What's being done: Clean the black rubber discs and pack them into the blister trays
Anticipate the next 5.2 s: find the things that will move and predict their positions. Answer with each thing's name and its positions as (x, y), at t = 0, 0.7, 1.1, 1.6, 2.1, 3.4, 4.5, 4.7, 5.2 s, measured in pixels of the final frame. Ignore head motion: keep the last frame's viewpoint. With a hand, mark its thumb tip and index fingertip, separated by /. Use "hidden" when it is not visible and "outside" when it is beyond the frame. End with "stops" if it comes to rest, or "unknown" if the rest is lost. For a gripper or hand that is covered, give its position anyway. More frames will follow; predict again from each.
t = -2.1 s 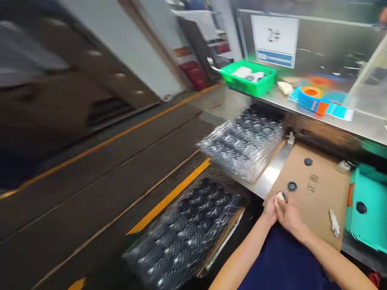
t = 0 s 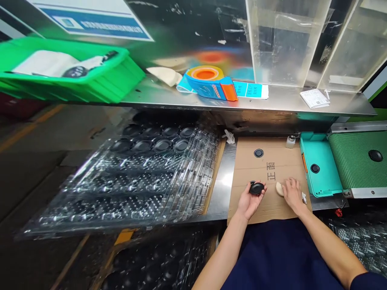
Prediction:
black rubber disc: (256, 188) (265, 212) (268, 221) (270, 221) (272, 223) (253, 184) (250, 187) stops
cream half-round sponge: (279, 188) (285, 186) (285, 186) (285, 186) (285, 186) (280, 188) (281, 189) (280, 191) (298, 208)
left hand: (251, 182)/(259, 181) (261, 196)/(271, 209) (265, 202)/(272, 220) (267, 203)/(277, 223) (267, 204)/(277, 222) (259, 186)/(245, 175) (251, 183)/(250, 185) (254, 185)/(248, 180) (370, 163)/(366, 154)
right hand: (285, 185)/(285, 181) (269, 206)/(268, 206) (269, 213)/(272, 216) (273, 214)/(277, 217) (273, 215)/(277, 215) (284, 190)/(283, 184) (284, 192)/(283, 186) (282, 194)/(281, 188) (298, 213)/(297, 205)

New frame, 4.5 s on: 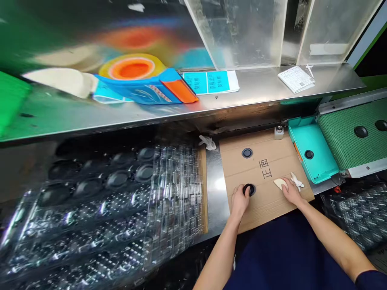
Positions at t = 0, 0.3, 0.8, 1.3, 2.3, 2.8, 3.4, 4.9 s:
black rubber disc: (361, 131) (361, 131) (369, 136) (336, 154) (260, 195) (258, 193) (257, 199) (268, 197)
cream half-round sponge: (280, 184) (280, 186) (305, 199) (331, 176) (260, 184) (257, 181) (260, 202) (275, 201)
left hand: (248, 186)/(247, 187) (251, 187)/(244, 183) (363, 139)/(358, 131) unknown
right hand: (284, 185)/(282, 179) (282, 188)/(280, 182) (302, 202)/(299, 195) (326, 180)/(322, 173) (264, 196)/(258, 192) (262, 192)/(259, 189) (259, 207)/(258, 197) (271, 196)/(269, 195)

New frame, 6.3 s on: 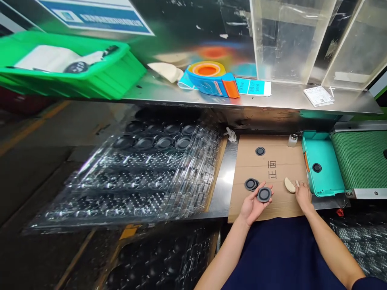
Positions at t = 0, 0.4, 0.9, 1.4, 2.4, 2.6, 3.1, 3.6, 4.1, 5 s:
black rubber disc: (264, 194) (257, 201) (266, 218) (269, 221) (270, 222) (270, 220) (257, 202) (258, 196) (260, 194) (257, 188)
cream half-round sponge: (290, 185) (290, 185) (290, 185) (290, 185) (290, 185) (290, 185) (286, 182) (268, 185) (267, 185) (279, 186)
small white cloth-wrapped tool: (298, 185) (284, 183) hidden hidden hidden hidden hidden (300, 195) stops
left hand: (259, 188)/(265, 182) (253, 191)/(265, 195) (263, 203)/(273, 216) (268, 202)/(277, 220) (269, 202)/(278, 220) (267, 201)/(277, 215) (255, 195)/(264, 195) (253, 189)/(260, 186) (257, 190)/(264, 187) (267, 193)/(246, 175)
right hand: (297, 186)/(298, 183) (284, 186)/(282, 185) (269, 211)/(272, 215) (274, 214)/(275, 216) (274, 214)/(277, 216) (275, 211)/(278, 214) (289, 185)/(292, 176) (270, 195)/(269, 185) (265, 202)/(262, 193) (280, 193)/(278, 185)

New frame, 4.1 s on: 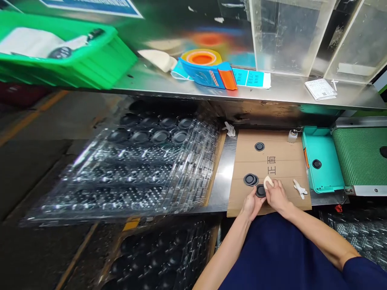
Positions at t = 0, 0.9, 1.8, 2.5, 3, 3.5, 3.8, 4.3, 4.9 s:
black rubber disc: (261, 191) (258, 185) (272, 187) (263, 149) (257, 149) (251, 148) stops
black rubber disc: (317, 164) (317, 164) (317, 164) (317, 164) (317, 164) (320, 169) (315, 167) (264, 192) (262, 189)
cream half-round sponge: (268, 182) (280, 183) (281, 184) (281, 185) (280, 188) (278, 191) (281, 186) (271, 188) (269, 180)
left hand: (259, 187)/(266, 184) (268, 190)/(247, 172) (271, 185)/(272, 183) (269, 149)/(260, 145) (272, 149)/(266, 141) (318, 175)/(321, 171) (319, 168)/(316, 166) (262, 188)/(267, 183) (260, 186)/(266, 183)
right hand: (266, 198)/(263, 190) (281, 190)/(279, 182) (280, 192)/(278, 183) (279, 194)/(278, 185) (275, 195)/(277, 187) (275, 195)/(277, 190) (277, 195)/(279, 186) (271, 193)/(269, 184) (267, 195)/(263, 188)

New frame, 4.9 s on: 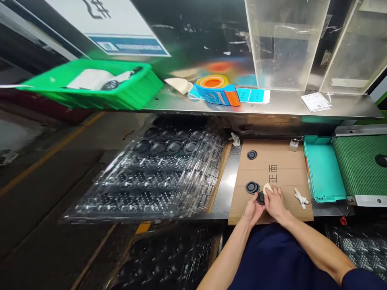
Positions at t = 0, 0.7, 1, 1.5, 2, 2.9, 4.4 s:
black rubber disc: (261, 197) (264, 199) (266, 199) (270, 196) (267, 197) (261, 199) (270, 224)
cream half-round sponge: (267, 188) (270, 191) (273, 189) (267, 198) (264, 200) (292, 195) (292, 195)
left hand: (259, 194)/(265, 191) (261, 195)/(267, 193) (260, 195)/(266, 193) (264, 194)/(271, 191) (261, 195)/(268, 192) (259, 194)/(266, 191) (270, 207)/(272, 226)
right hand: (265, 204)/(262, 196) (268, 205)/(264, 199) (272, 197)/(271, 189) (269, 201)/(268, 193) (268, 200)/(267, 194) (300, 194)/(300, 193) (275, 218)/(276, 223)

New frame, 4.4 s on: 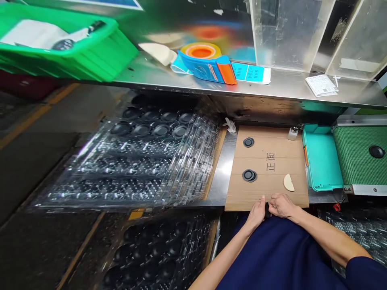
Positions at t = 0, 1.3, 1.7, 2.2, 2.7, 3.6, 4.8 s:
black rubber disc: (267, 209) (252, 189) (256, 181) (250, 182) (241, 159) (249, 146) (249, 146)
cream half-round sponge: (288, 182) (285, 181) (279, 182) (279, 182) (280, 183) (281, 184) (284, 187)
left hand: (266, 194)/(269, 212) (246, 180)/(261, 182) (255, 183)/(253, 172) (258, 186)/(245, 171) (241, 158)/(240, 157) (256, 181)/(252, 169) (322, 146)/(321, 138)
right hand: (271, 204)/(273, 208) (285, 186)/(286, 179) (281, 188)/(280, 181) (281, 189)/(280, 181) (281, 191)/(280, 182) (280, 193)/(280, 184) (280, 195)/(282, 187)

